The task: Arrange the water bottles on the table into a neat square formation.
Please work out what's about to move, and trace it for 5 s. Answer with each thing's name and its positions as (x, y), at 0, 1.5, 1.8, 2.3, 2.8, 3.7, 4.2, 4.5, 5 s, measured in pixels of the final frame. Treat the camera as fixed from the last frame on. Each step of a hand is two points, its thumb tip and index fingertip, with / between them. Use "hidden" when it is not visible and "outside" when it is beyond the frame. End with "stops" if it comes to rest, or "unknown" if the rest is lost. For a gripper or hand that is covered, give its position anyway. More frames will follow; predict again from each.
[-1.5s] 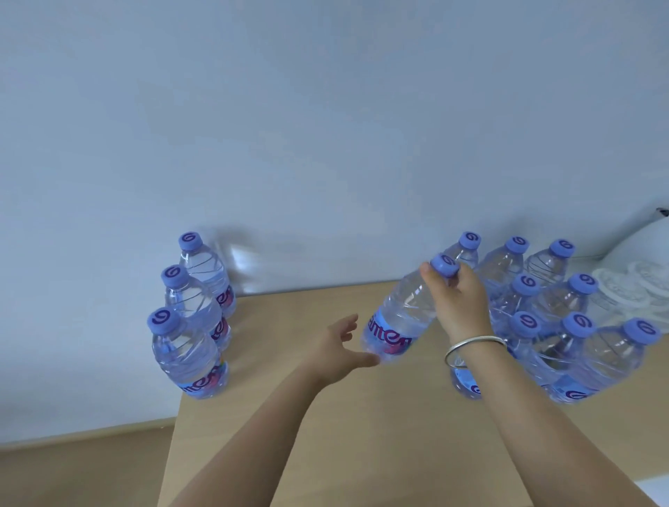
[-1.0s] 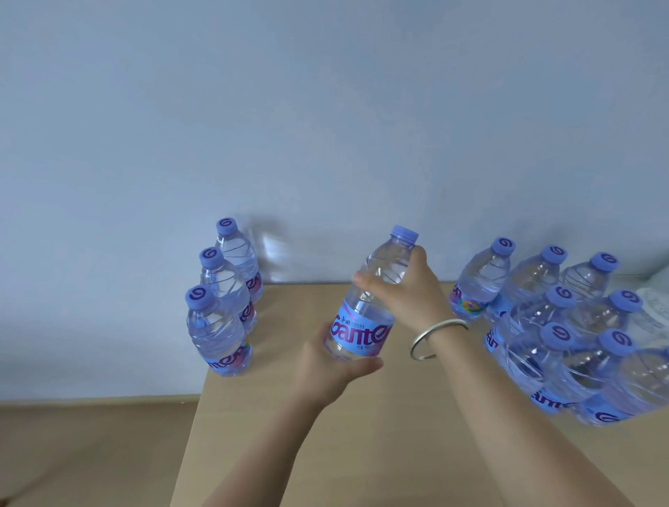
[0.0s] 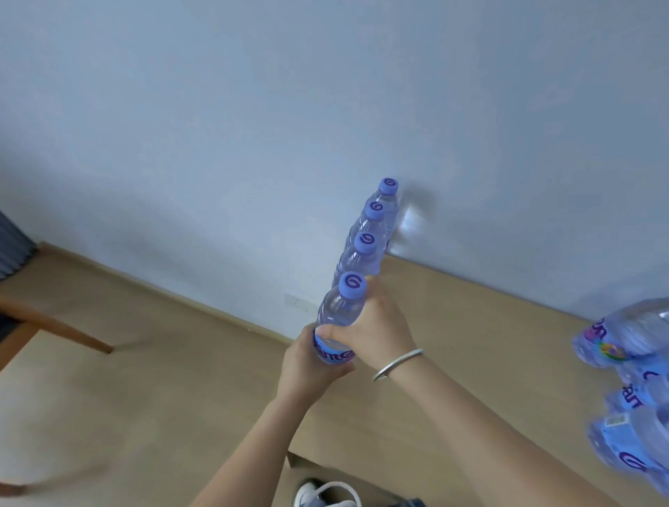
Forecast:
clear water bottle with blue cap: (632, 439) (632, 439) (632, 439) (612, 422) (573, 362) (517, 318) (440, 260) (418, 241) (410, 234)
left hand: (359, 365)/(334, 333) (415, 402)/(375, 371) (531, 414)/(488, 365) (607, 458)/(567, 401) (645, 458)/(631, 393) (586, 393)/(555, 366) (453, 322)/(413, 288) (435, 294)/(416, 282) (423, 285)/(409, 273)
right hand: (313, 328)/(349, 290) (397, 325)/(427, 290) (590, 336)/(616, 321) outside outside (578, 262)/(557, 261) (438, 237)/(470, 230) (405, 230)/(433, 218) (395, 231)/(418, 217)

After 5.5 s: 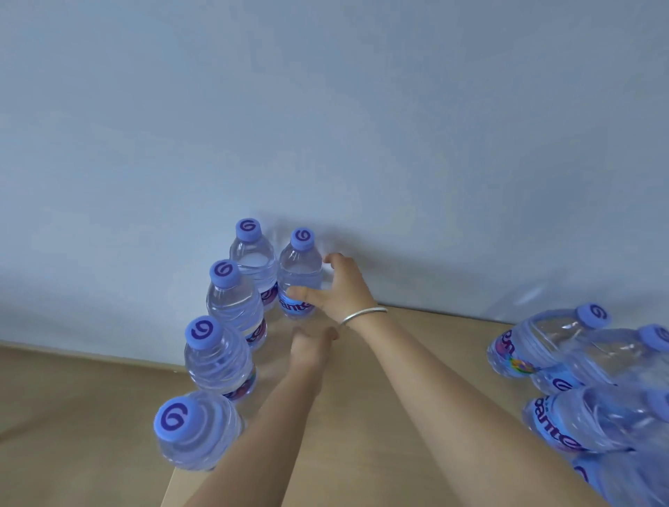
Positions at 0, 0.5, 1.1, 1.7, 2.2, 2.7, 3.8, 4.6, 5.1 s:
clear water bottle with blue cap: (541, 341) (541, 341) (541, 340) (491, 335) (459, 338) (417, 334) (284, 318) (289, 314) (289, 314)
left hand: (339, 330)/(321, 320) (434, 367)/(415, 348) (473, 379)/(446, 352) (469, 384)/(487, 376) (442, 401)/(432, 376) (434, 419)/(402, 370) (321, 372)/(285, 342) (366, 389)/(340, 348) (514, 435)/(495, 387)
right hand: (290, 291)/(323, 260) (560, 313)/(609, 298) (543, 312)/(572, 314) (532, 251)/(503, 256) (469, 270)/(457, 273) (416, 278)/(410, 275) (268, 317)/(278, 290) (366, 318)/(387, 279) (613, 399)/(633, 376)

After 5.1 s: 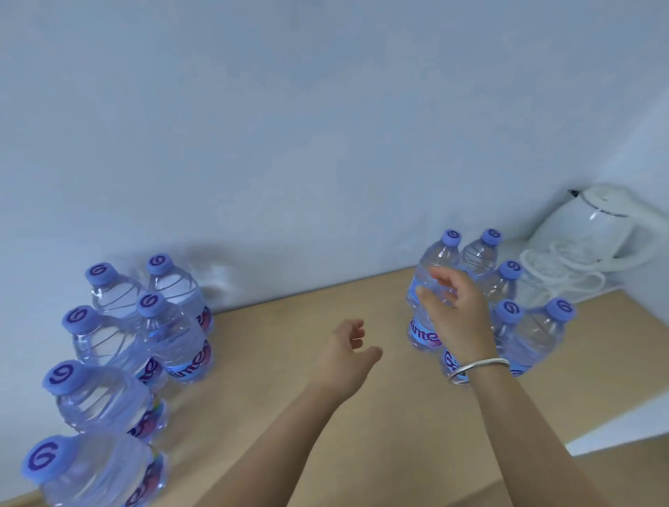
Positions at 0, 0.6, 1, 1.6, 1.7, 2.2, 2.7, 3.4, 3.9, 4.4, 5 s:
clear water bottle with blue cap: (495, 329) (468, 343) (425, 339) (352, 340) (336, 344) (239, 368) (180, 386) (180, 381) (169, 384) (164, 378) (164, 378)
clear water bottle with blue cap: (426, 319) (426, 319) (426, 319) (426, 319) (426, 319) (426, 319) (426, 319) (426, 319) (426, 319) (426, 319) (439, 309)
left hand: (376, 345)/(361, 318) (414, 379)/(402, 351) (420, 414)/(381, 338) (355, 441)/(363, 405) (340, 449)/(346, 409) (258, 463)/(241, 421) (214, 449)/(202, 431) (219, 423)/(197, 415) (221, 423)/(203, 411) (294, 394)/(267, 374) (382, 363)/(365, 332)
right hand: (417, 287)/(423, 267) (470, 311)/(485, 303) (450, 281)/(454, 297) (340, 290)/(330, 277) (319, 296)/(310, 286) (180, 382)/(189, 352) (137, 408)/(134, 377) (153, 403)/(161, 355) (148, 404)/(167, 354) (263, 351)/(268, 337) (425, 299)/(450, 287)

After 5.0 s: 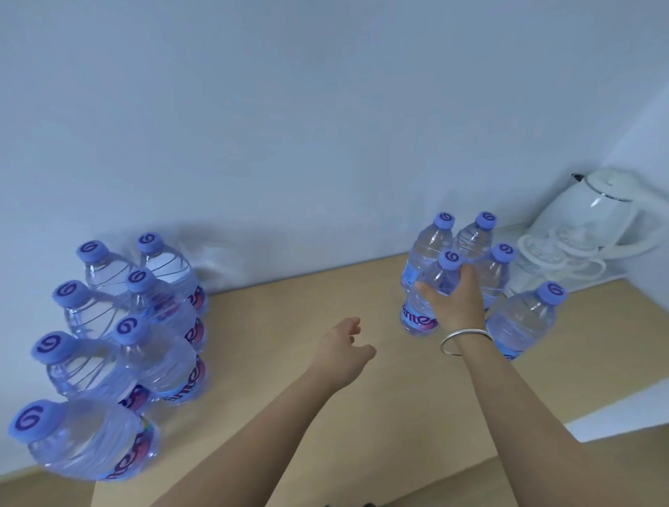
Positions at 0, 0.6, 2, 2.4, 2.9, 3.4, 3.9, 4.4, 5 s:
clear water bottle with blue cap: (431, 293) (378, 287) (191, 390) (173, 407) (163, 414) (155, 417) stops
clear water bottle with blue cap: (523, 320) (523, 320) (523, 320) (523, 320) (523, 320) (523, 320) (523, 320) (523, 320) (481, 322)
left hand: (370, 344)/(355, 314) (356, 360)/(335, 314) (208, 452)/(182, 419) (177, 472)/(155, 467) (135, 454)/(81, 421) (131, 455)/(71, 425) (242, 480)/(210, 469) (392, 363)/(369, 331) (484, 356)/(466, 316)
right hand: (415, 282)/(442, 270) (387, 265)/(397, 249) (134, 413)/(160, 373) (116, 439)/(134, 394) (110, 442)/(127, 398) (108, 442)/(127, 391) (193, 406)/(216, 342) (416, 311)/(422, 295) (518, 297)/(546, 276)

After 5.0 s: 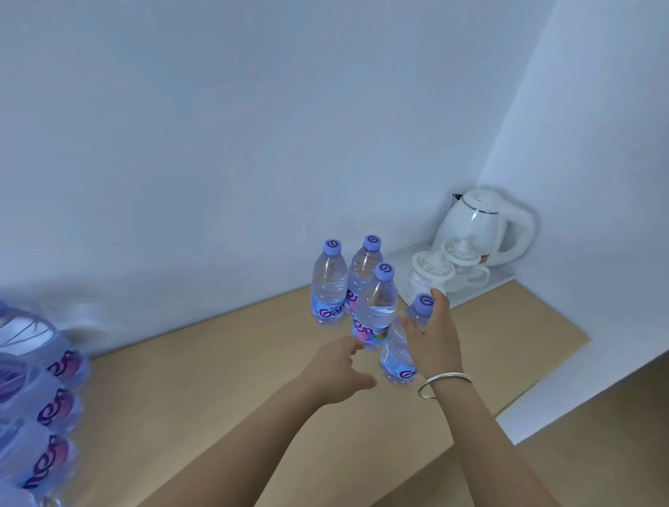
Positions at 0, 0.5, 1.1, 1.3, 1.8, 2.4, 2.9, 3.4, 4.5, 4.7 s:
clear water bottle with blue cap: (406, 340) (375, 340) (308, 330) (305, 330) (279, 339) (187, 366) (117, 340) (113, 333) (81, 322) (81, 322)
left hand: (375, 376)/(361, 339) (355, 402)/(336, 336) (277, 410)/(296, 378) (281, 410)/(298, 375) (254, 418)/(275, 382) (161, 438)/(160, 413) (114, 410)/(100, 384) (136, 377)/(121, 366) (271, 363)/(260, 351) (267, 371)/(259, 361)
right hand: (401, 312)/(425, 289) (385, 295)/(402, 300) (287, 278)/(294, 270) (282, 270)/(286, 271) (242, 281)/(248, 280) (92, 338)/(121, 310) (43, 346)/(64, 307) (69, 336)/(80, 304) (324, 252)/(336, 241) (320, 262)/(335, 258)

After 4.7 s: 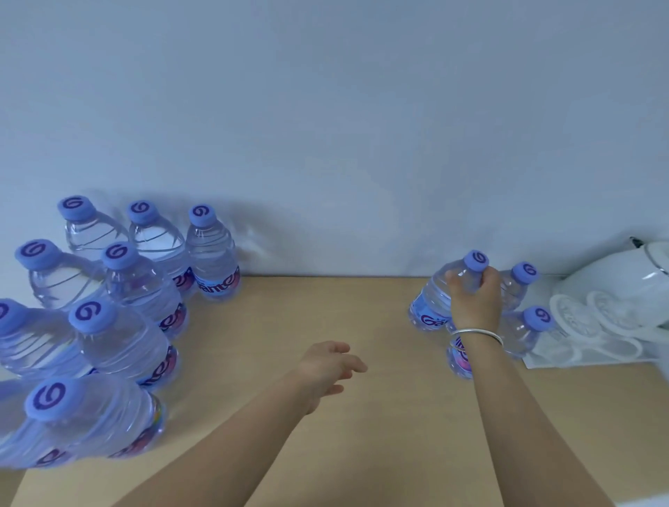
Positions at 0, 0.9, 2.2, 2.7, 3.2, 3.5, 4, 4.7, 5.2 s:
clear water bottle with blue cap: (445, 292) (321, 288) (258, 331) (225, 303) (201, 297) stops
clear water bottle with blue cap: (517, 332) (517, 332) (517, 332) (517, 332) (517, 332) (517, 332) (517, 332) (517, 332) (485, 351)
left hand: (365, 366)/(353, 347) (321, 374)/(300, 316) (259, 412)/(272, 379) (253, 373)/(235, 341) (240, 354)/(212, 324) (240, 344)/(212, 316) (244, 363)/(228, 339) (406, 405)/(401, 384) (388, 399)/(376, 362)
right hand: (452, 271)/(469, 271) (315, 273)/(322, 240) (252, 277)/(242, 268) (202, 305)/(216, 274) (180, 306)/(200, 265) (182, 300)/(203, 257) (204, 300)/(235, 244) (491, 325)/(533, 315) (475, 331)/(509, 325)

